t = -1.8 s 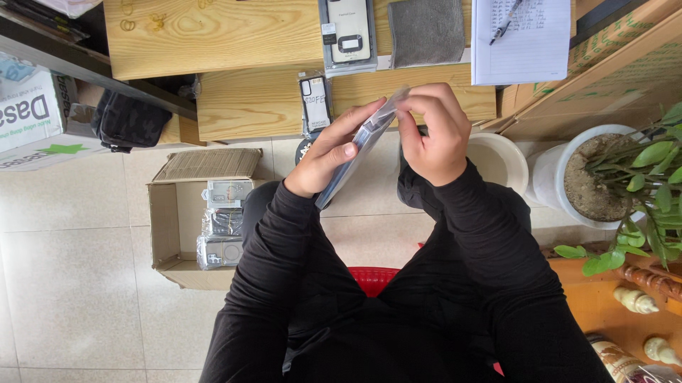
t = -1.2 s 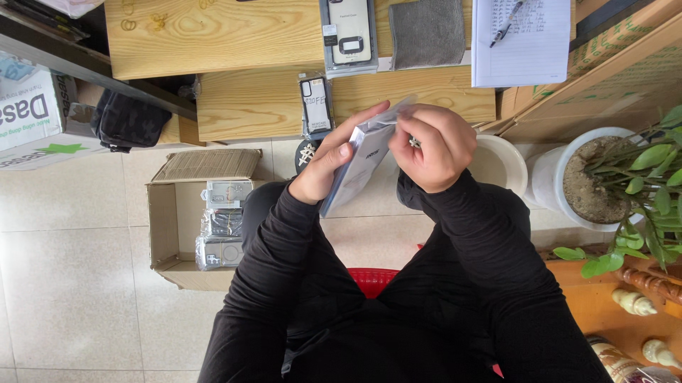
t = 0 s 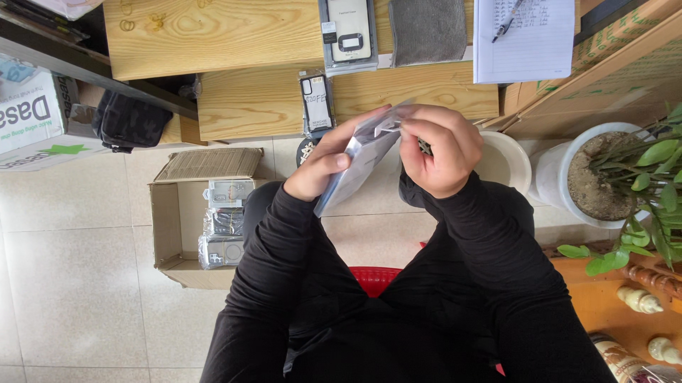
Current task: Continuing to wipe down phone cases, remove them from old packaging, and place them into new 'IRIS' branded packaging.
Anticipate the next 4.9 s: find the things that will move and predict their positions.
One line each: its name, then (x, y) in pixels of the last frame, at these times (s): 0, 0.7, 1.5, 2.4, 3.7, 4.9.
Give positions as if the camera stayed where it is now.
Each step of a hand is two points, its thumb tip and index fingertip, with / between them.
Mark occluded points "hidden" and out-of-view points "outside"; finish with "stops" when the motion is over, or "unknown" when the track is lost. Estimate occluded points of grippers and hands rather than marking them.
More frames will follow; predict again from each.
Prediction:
white IRIS package: (358, 162) (309, 98) (337, 34) (345, 32) stops
white plastic hang tab: (392, 126) (402, 102) (387, 95) (371, 89) hidden hidden
gray cleaning cloth: (428, 31) (428, 31) (428, 31) (428, 31) (369, 99) (364, 105)
left hand: (350, 167)/(385, 111) (265, 73)/(300, 61) (317, 67)/(312, 67) (370, 108)/(370, 96) (375, 117)/(369, 89) (358, 107)/(328, 60)
right hand: (406, 126)/(402, 125) (422, 103)/(416, 110) (404, 106)/(397, 110) (426, 62)/(438, 73) (387, 123)/(370, 115) (383, 127)/(369, 114)

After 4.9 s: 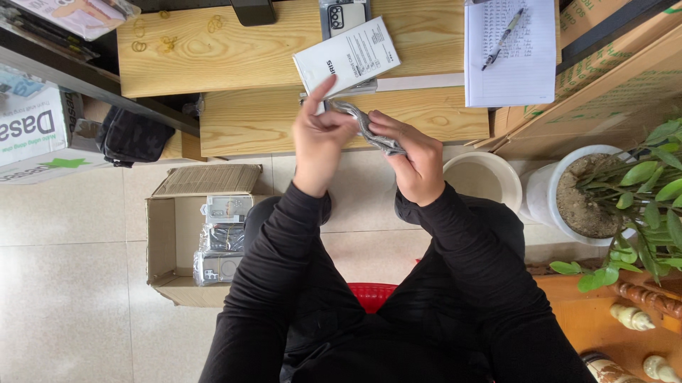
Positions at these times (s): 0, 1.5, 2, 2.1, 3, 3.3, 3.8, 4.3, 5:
white plastic hang tab: hidden hidden (380, 115) (384, 119) (386, 127) (393, 134) (389, 131) (388, 131) (377, 129)
gray cleaning cloth: (368, 126) (389, 142) (378, 140) (381, 145) (388, 151) (402, 152) (399, 150) (397, 148) (398, 136)
left hand: (360, 127)/(332, 84) (387, 150)/(380, 109) (391, 141)/(373, 103) (391, 141)/(379, 108) (379, 143)/(382, 115) (399, 152)/(395, 127) (404, 164)/(388, 124) (402, 168)/(382, 122) (394, 153)/(360, 106)
right hand: (385, 146)/(371, 133) (418, 121)/(399, 111) (385, 151)/(378, 132) (384, 141)/(380, 133) (389, 144)/(394, 148) (403, 131)/(406, 145) (396, 130)/(406, 149) (399, 137)/(407, 151) (417, 130)/(404, 127)

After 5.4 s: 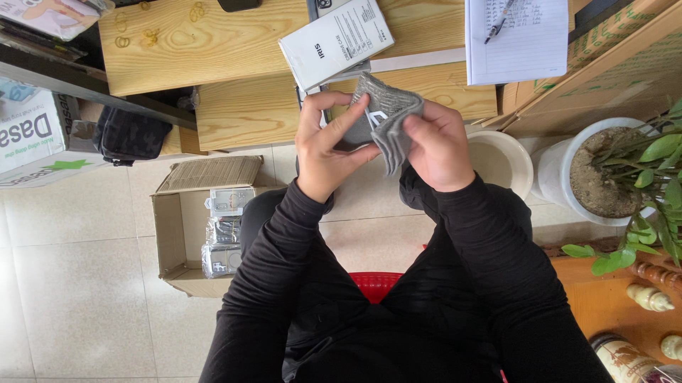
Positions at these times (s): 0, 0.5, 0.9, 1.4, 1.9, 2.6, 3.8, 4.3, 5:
white plastic hang tab: (375, 119) (376, 115) (376, 112) hidden hidden (365, 115) (381, 130) (382, 155) (380, 145)
gray cleaning cloth: (388, 120) (393, 129) (381, 130) (388, 138) (390, 130) (376, 135) (394, 117) (399, 150) (396, 125)
left hand: (390, 151)/(363, 101) (398, 158)/(381, 113) (389, 145)/(374, 106) (397, 153)/(376, 115) (404, 158)/(381, 116) (384, 153)/(352, 107) (368, 137)/(374, 138) (363, 151)/(377, 160) (370, 146)/(375, 151)
right hand: (404, 126)/(396, 121) (401, 119)/(405, 123) (379, 136)/(382, 119) (389, 120)/(394, 113) (389, 127)/(399, 97) (374, 136)/(385, 110) (398, 124)/(406, 109) (403, 155)/(398, 151) (402, 142)/(413, 125)

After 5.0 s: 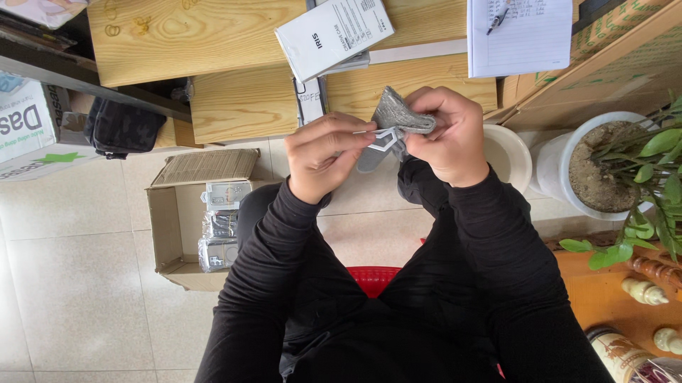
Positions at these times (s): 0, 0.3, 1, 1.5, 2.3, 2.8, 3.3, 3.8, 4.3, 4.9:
white plastic hang tab: (383, 139) (398, 134) (394, 129) (388, 131) (374, 140) (378, 141) (337, 92) (386, 103) (382, 113) (380, 112)
gray cleaning cloth: (399, 119) (414, 109) (409, 104) (406, 106) (397, 154) (399, 113) (397, 122) (386, 140) (386, 150) (392, 145)
left hand: (372, 140)/(378, 146) (395, 156)/(390, 143) (399, 150)/(394, 118) (395, 153)/(390, 124) (384, 148)/(379, 138) (377, 143)/(372, 137) (341, 99)/(334, 95) (381, 126)/(380, 119) (387, 140)/(375, 107) (388, 134)/(374, 100)
right hand: (404, 137)/(416, 119) (415, 125)/(433, 110) (408, 114)/(423, 103) (405, 116)/(419, 99) (394, 149)/(385, 142) (429, 112)/(421, 104) (412, 92)/(410, 101) (377, 120)/(386, 114) (386, 124)/(388, 120) (388, 115)/(388, 123)

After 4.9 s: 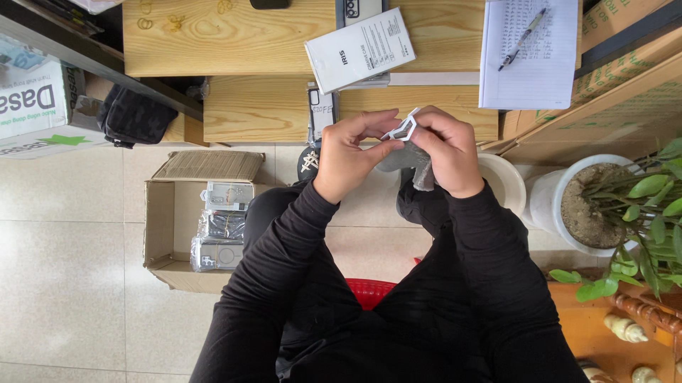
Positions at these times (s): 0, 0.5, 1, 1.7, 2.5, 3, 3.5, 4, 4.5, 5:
white plastic hang tab: (402, 128) (402, 127) (400, 129) (402, 128) (405, 126) (410, 130) (393, 125) (392, 123) (392, 126) (370, 108)
gray cleaning cloth: (409, 160) (405, 153) (411, 161) (411, 160) (419, 152) (428, 148) (417, 149) (405, 157) (412, 146) (402, 147)
left hand: (407, 149)/(397, 116) (402, 149)/(396, 120) (406, 149)/(402, 122) (406, 153)/(400, 128) (414, 155)/(409, 131) (420, 157)/(414, 133) (400, 140)/(396, 127) (403, 149)/(394, 122) (400, 148)/(391, 125) (375, 117)/(364, 110)
right hand: (408, 131)/(408, 139) (406, 132)/(403, 137) (403, 134)/(408, 131) (407, 130)/(410, 128) (413, 128)/(415, 130) (422, 124)/(425, 123) (404, 132)/(405, 137) (401, 138)/(401, 130) (402, 135)/(401, 132) (409, 134)/(411, 128)

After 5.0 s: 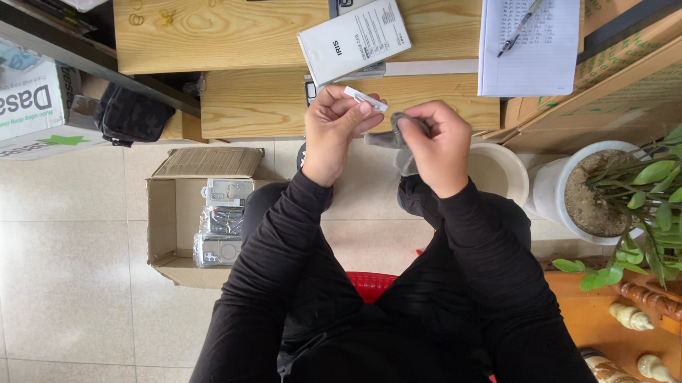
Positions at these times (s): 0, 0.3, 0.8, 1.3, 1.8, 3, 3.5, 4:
white plastic hang tab: (364, 99) (377, 112) (385, 116) (392, 116) (391, 120) (399, 129) (386, 130) (385, 116)
gray cleaning cloth: (399, 138) (400, 137) (400, 146) (394, 160) (398, 152) (420, 127) (409, 137) (392, 108)
left hand: (370, 108)/(359, 101) (389, 121)/(375, 113) (398, 130)/(390, 110) (403, 131)/(387, 118) (406, 136)/(391, 120) (405, 144)/(402, 142) (382, 126)/(392, 117) (389, 118)/(384, 108)
right hand: (406, 125)/(407, 118) (403, 116)/(407, 106) (412, 112)/(413, 106) (406, 115)/(409, 115) (415, 116)/(420, 117) (404, 116)/(408, 115) (417, 104)/(422, 102) (401, 119)/(402, 101)

